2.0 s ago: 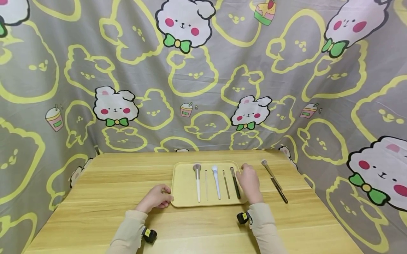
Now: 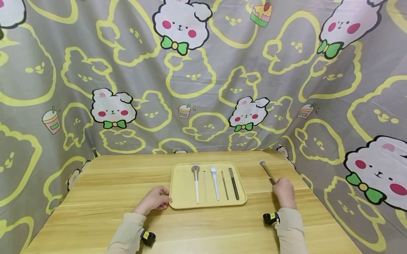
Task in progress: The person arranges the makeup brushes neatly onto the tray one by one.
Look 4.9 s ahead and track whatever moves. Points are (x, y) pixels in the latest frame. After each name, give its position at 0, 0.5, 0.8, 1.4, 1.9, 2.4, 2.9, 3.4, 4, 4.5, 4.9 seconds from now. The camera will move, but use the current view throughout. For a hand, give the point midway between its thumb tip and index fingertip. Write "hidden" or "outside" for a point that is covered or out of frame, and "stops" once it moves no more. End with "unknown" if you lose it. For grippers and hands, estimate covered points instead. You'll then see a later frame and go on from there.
slim black makeup pencil: (273, 183) (271, 183) (271, 183) (270, 183) (269, 183) (267, 182) (263, 179) (256, 177) (242, 177) (229, 176) (220, 176)
right hand: (278, 190) (278, 190) (278, 191) (277, 191) (275, 188) (272, 186) (264, 183) (256, 180) (241, 177) (228, 176) (219, 177)

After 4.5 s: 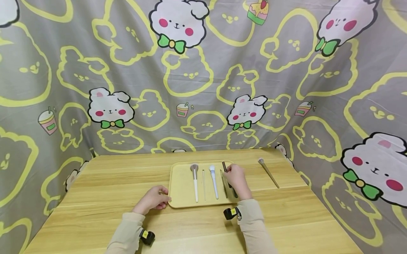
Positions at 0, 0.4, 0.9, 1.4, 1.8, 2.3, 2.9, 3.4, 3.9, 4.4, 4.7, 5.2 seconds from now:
slim black makeup pencil: (227, 175) (218, 175) (207, 176) (197, 179) (191, 181) (187, 182) stops
right hand: (226, 174) (217, 175) (207, 176) (196, 179) (190, 182) (186, 186) stops

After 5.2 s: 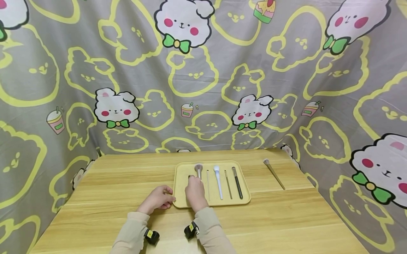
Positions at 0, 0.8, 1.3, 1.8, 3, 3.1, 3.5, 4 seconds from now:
right hand: (190, 187) (190, 186) (191, 185) (197, 177) (236, 169) (240, 169) (253, 170) (264, 171)

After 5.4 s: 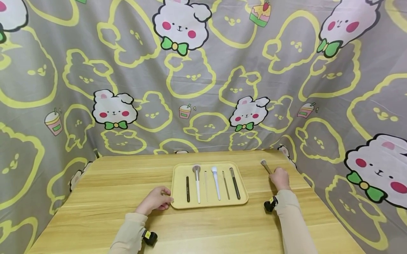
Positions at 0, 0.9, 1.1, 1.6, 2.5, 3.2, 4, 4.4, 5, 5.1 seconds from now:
gold-handled makeup brush: (271, 174) (271, 174) (272, 174) (272, 174) (265, 171) (249, 171) (229, 171) (219, 171) (202, 174) (199, 174)
right hand: (275, 177) (275, 177) (275, 178) (275, 178) (268, 174) (252, 173) (231, 174) (221, 174) (203, 176) (200, 177)

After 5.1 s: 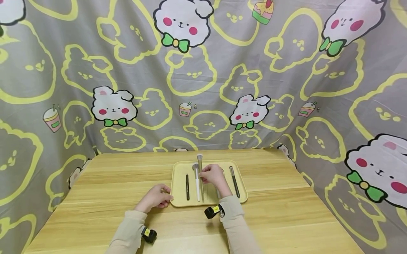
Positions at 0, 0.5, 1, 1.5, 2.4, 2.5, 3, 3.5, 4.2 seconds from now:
gold-handled makeup brush: (201, 174) (187, 177) (181, 182) (179, 183) stops
right hand: (200, 175) (186, 178) (179, 183) (178, 185) (177, 184) (177, 184) (177, 184) (178, 185) (182, 179)

